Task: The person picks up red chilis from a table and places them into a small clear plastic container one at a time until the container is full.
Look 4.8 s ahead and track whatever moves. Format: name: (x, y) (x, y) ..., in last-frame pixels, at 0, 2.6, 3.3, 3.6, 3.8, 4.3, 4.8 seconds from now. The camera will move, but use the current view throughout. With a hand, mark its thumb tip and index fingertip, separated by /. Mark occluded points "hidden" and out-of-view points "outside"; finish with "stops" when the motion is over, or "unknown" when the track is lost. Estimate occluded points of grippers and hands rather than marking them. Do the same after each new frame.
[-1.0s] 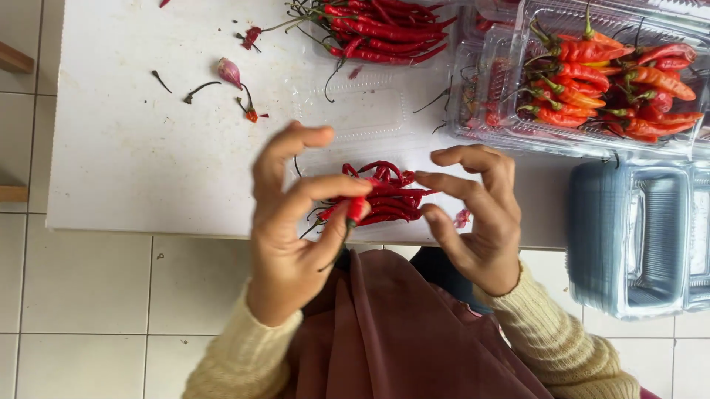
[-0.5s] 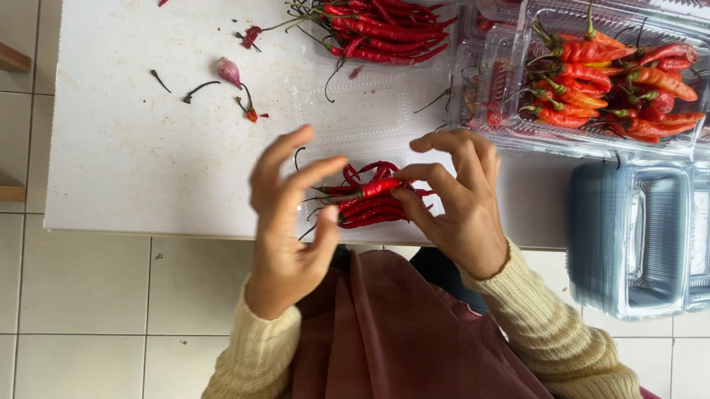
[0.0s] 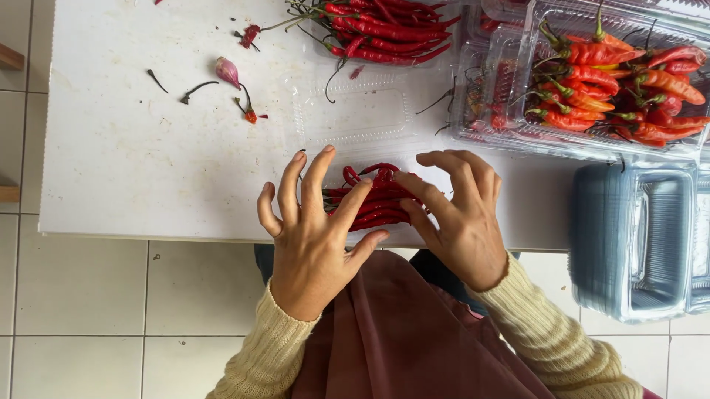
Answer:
long red chili with long stem: hidden hidden (419, 194) (371, 193) (357, 183) (374, 187) (374, 187)
left hand: (387, 231)/(369, 184) outside (394, 222)/(389, 217) (355, 217)/(348, 189) (292, 218)/(293, 186) (379, 215)/(365, 188) (380, 217)/(368, 188)
right hand: (404, 197)/(400, 176) (460, 204)/(446, 182) (414, 217)/(407, 198) (400, 198)/(402, 182) (377, 180)/(375, 168) (417, 195)/(410, 177) (405, 211)/(407, 181)

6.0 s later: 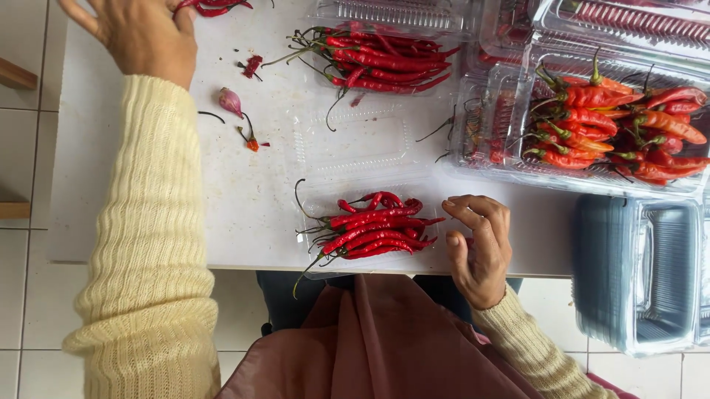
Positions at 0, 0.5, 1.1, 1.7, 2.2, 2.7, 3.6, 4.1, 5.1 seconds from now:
long slender wrinkled red chili: (189, 3) (194, 65) (430, 252) (356, 214) (371, 213) hidden hidden hidden hidden
small red chili with thin stem: hidden hidden hidden hidden hidden hidden hidden (222, 49) (398, 287)
left hand: (189, 9)/(177, 19) (174, 90)/(152, 105) (393, 260)/(391, 251) (333, 240)/(328, 224) (381, 251)/(350, 205) (380, 255)/(353, 220) (210, 19)/(211, 15) (219, 49)/(207, 43) (396, 294)/(397, 289)
right hand: (456, 232)/(448, 210) (466, 228)/(455, 205) (412, 267)/(401, 241) (376, 208)/(373, 195) (399, 236)/(406, 198) (398, 245)/(408, 207) (444, 236)/(444, 205) (445, 236)/(446, 203) (402, 292)/(401, 268)

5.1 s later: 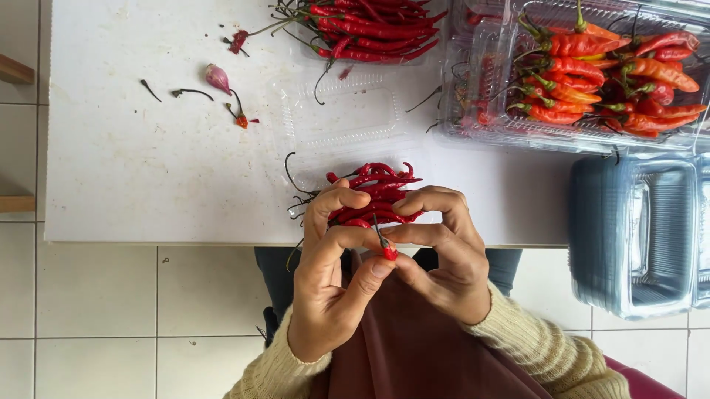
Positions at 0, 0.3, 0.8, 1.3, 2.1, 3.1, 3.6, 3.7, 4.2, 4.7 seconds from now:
small red chili with thin stem: (388, 250) (385, 242) (376, 212) (378, 205) hidden hidden hidden hidden hidden hidden
thin curved red chili: hidden hidden hidden hidden hidden outside (214, 7) (207, 5) (380, 199) (386, 199)
left hand: (385, 256)/(386, 252) (380, 250)/(385, 239) (366, 220)/(371, 209) (371, 209)/(364, 207) (388, 223)/(374, 194) (165, 9)/outside (195, 4)/(187, 6) (189, 19)/(181, 13) (373, 202)/(373, 208) (383, 212)/(381, 212)
right hand: (393, 256)/(391, 234) (391, 248)/(391, 227) (385, 209)/(383, 196) (394, 202)/(394, 192) (393, 220)/(397, 187) (438, 204)/(428, 174) (441, 202)/(430, 173) (443, 203)/(431, 173) (423, 206)/(420, 185) (417, 199)/(414, 191)

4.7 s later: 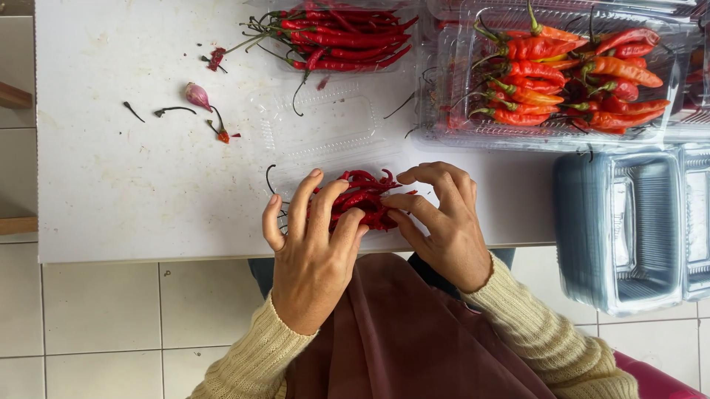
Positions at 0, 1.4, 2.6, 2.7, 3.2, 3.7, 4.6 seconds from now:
short red chili with dark stem: hidden outside (373, 206) (377, 205) stops
left hand: (359, 219)/(356, 220) (153, 10)/(170, 7) (357, 210)/(360, 204) (363, 214)/(366, 207) (361, 213)/(369, 213) (363, 213)/(367, 213) (369, 216)/(367, 210)
right hand: (393, 205)/(387, 197) (424, 195)/(419, 176) (388, 202)/(388, 193) (390, 200)/(391, 193) (391, 208)/(391, 200) stops

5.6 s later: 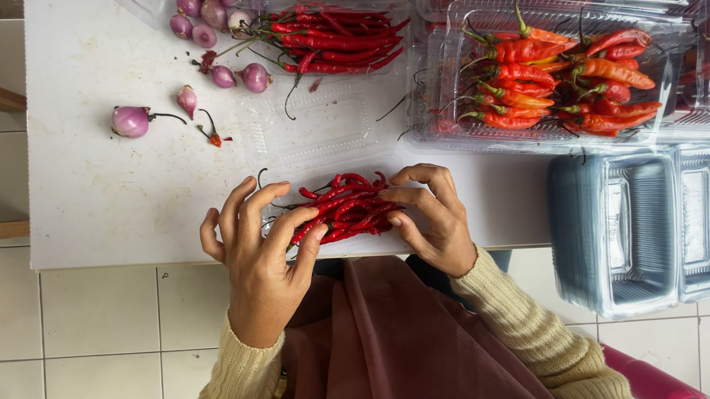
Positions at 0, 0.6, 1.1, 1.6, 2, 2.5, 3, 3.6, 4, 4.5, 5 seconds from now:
long red chili with hooked stem: hidden hidden hidden outside (105, 5) (86, 17) (239, 227) (381, 238) (347, 214) (350, 194) (343, 199)
left hand: (319, 221)/(316, 219) (142, 41)/(139, 39) unknown
right hand: (394, 213)/(385, 194) (394, 213)/(385, 194) (396, 216)/(388, 196) (396, 215)/(387, 195) (397, 215)/(387, 194) (396, 213)/(387, 195) (411, 224)/(401, 213) (369, 259)/(365, 244) (359, 203)/(355, 191) (377, 197)/(360, 180) (372, 210)/(355, 188)

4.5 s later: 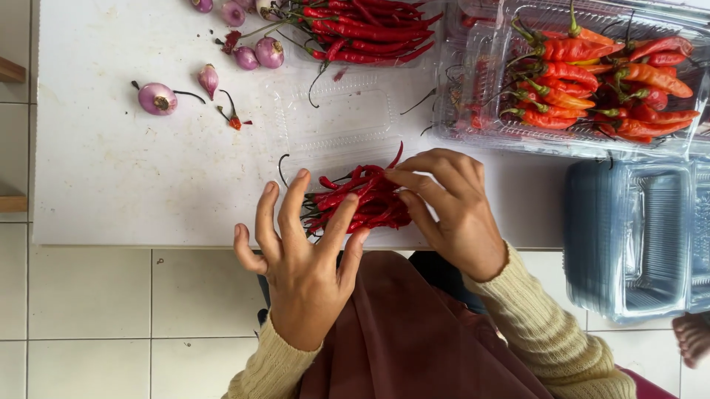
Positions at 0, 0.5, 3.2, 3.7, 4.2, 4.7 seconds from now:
curved red chili with green stem: hidden hidden hidden (355, 260) (385, 226) (363, 190)
left hand: (361, 224)/(352, 201) (339, 219)/(339, 209) unknown
right hand: (403, 190)/(388, 171) (396, 202)/(380, 180) (431, 217)/(417, 183) (408, 255)/(399, 228) (401, 237)/(398, 219) (385, 186)/(376, 169)

